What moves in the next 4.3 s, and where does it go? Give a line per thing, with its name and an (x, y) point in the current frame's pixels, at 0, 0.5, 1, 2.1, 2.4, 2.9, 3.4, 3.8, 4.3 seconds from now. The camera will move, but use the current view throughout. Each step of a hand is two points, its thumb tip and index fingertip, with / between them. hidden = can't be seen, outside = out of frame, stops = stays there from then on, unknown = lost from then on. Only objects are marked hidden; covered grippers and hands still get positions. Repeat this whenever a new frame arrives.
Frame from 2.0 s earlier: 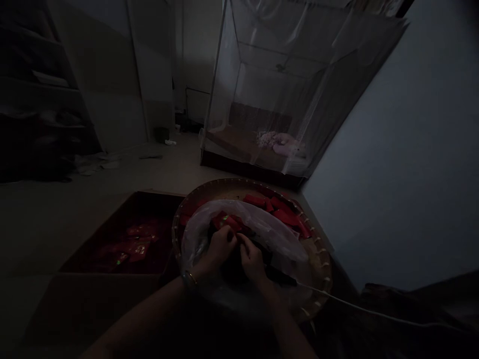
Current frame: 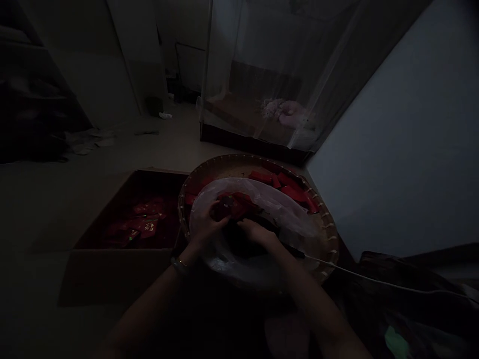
small red foil packet: (222, 208) (221, 208) (222, 208) (228, 215) (233, 219) stops
left hand: (229, 215)/(221, 202) (227, 214)/(219, 201) (228, 214)/(219, 201) (233, 223)/(228, 208) (235, 229)/(234, 213) (237, 232)/(237, 218) stops
right hand: (247, 234)/(236, 229) (229, 239)/(220, 221) unknown

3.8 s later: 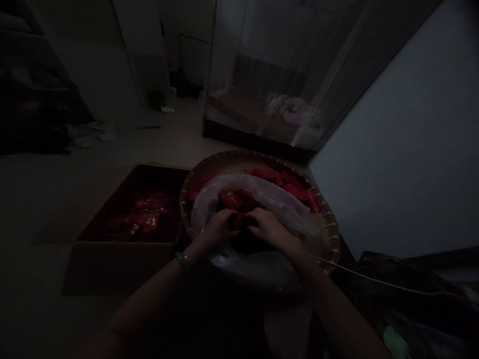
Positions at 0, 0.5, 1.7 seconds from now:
left hand: (238, 230)/(239, 217) (238, 230)/(238, 216) (240, 237)/(241, 228)
right hand: (251, 226)/(243, 219) (250, 216)/(247, 203) (247, 235)/(243, 227)

